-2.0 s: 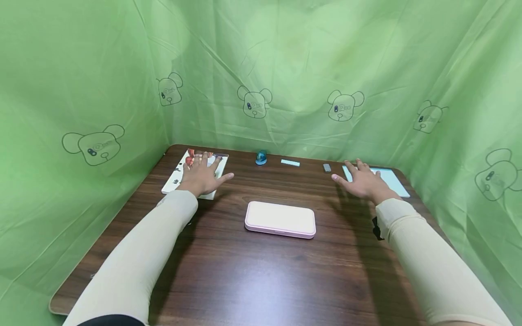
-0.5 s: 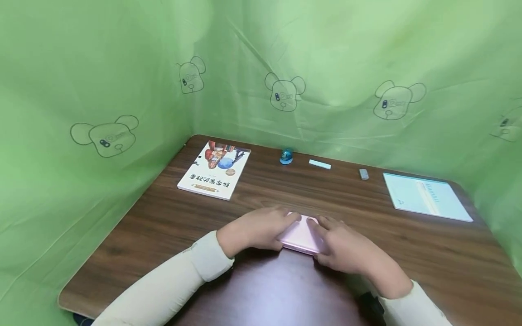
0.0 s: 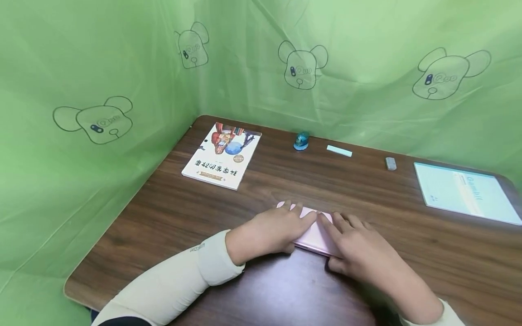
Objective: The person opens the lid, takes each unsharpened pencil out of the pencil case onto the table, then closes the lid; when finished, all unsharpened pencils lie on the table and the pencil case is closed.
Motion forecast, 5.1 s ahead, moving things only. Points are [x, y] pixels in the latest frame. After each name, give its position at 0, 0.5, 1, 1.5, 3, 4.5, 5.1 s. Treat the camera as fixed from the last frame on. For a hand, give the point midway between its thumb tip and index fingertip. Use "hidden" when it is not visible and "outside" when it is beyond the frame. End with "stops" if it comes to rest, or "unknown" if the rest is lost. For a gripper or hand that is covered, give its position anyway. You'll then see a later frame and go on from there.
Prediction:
pink pencil case: [313, 232] [315, 232] [316, 233] [317, 235] [327, 222] [326, 222] [327, 217]
left hand: [302, 232] [300, 233] [300, 233] [298, 233] [286, 225] stops
right hand: [325, 240] [328, 239] [329, 239] [330, 240] [384, 189] [364, 206] [365, 204]

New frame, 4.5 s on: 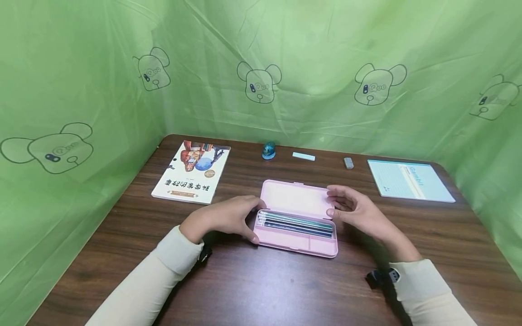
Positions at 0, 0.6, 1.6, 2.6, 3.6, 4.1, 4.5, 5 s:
light teal pencil: hidden hidden hidden hidden hidden hidden [293, 217] [302, 211]
right hand: [327, 201] [328, 199] [316, 220] [317, 224] [318, 225] [317, 226] [317, 226] [329, 218]

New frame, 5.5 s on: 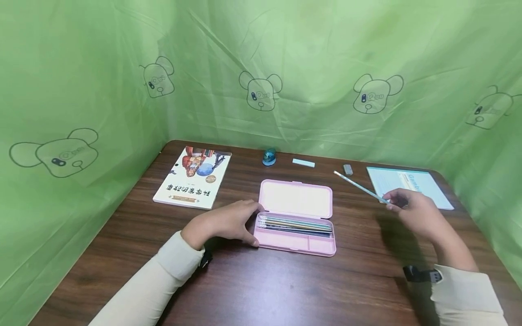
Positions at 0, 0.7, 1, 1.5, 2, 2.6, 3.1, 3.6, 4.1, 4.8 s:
light teal pencil: [363, 188] [363, 208] stops
right hand: [385, 205] [384, 220] [384, 221] [384, 221] [367, 213] [318, 228] [317, 230] [317, 232] stops

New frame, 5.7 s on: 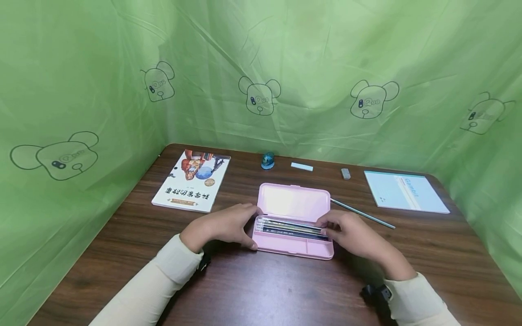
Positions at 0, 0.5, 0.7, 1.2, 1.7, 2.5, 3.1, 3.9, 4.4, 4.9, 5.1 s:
dark striped pencil: [294, 223] [339, 193] [353, 196] [358, 212] [357, 216] stops
right hand: [320, 231] [362, 210] [373, 212] [375, 224] [372, 226] [372, 226] [346, 220] [313, 233] [313, 235] stops

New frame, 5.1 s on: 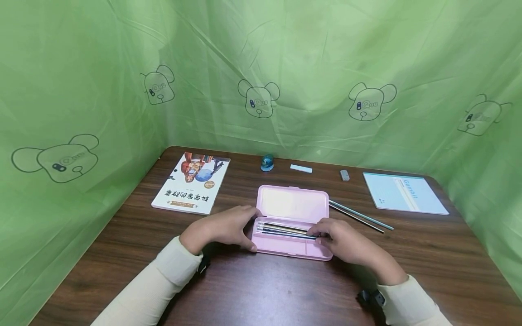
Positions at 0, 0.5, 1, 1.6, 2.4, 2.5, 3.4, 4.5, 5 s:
dark blue pencil: hidden hidden hidden [294, 230] [333, 201] [337, 200] [361, 212] stops
right hand: [312, 240] [310, 242] [313, 242] [318, 236] [356, 214] [359, 213] [380, 222] stops

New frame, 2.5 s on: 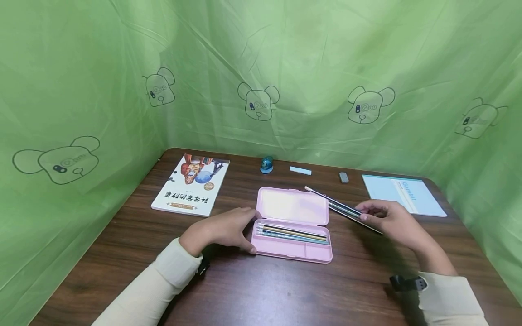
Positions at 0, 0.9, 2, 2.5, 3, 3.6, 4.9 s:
dark blue pencil: [336, 202] [360, 213] stops
right hand: [358, 215] [379, 224] [382, 226] [381, 226] [381, 225] [366, 217] [311, 241]

